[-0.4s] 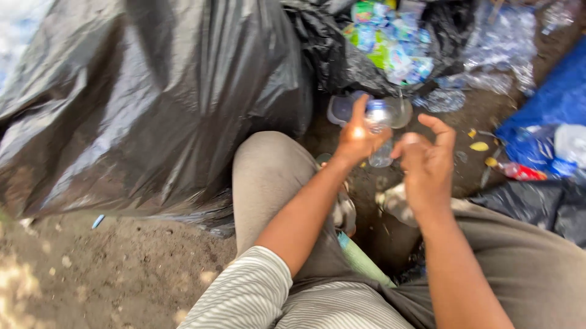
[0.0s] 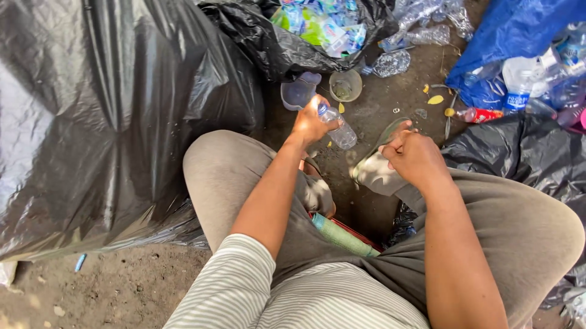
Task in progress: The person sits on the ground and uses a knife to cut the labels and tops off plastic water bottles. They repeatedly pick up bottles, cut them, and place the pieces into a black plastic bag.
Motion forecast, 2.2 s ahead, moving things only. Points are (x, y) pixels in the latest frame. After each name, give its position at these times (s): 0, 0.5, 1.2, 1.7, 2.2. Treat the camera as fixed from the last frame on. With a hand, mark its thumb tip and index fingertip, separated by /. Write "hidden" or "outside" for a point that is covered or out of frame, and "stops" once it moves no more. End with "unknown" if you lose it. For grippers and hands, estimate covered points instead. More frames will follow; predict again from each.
left hand: (341, 125)/(330, 107) (344, 121)/(340, 109) (337, 123)/(329, 112) (327, 128)/(320, 119) (333, 122)/(326, 117)
right hand: (387, 152)/(393, 159) (376, 144)/(383, 150) (375, 129)/(389, 126) (352, 135)/(355, 136) (382, 103)/(390, 116)

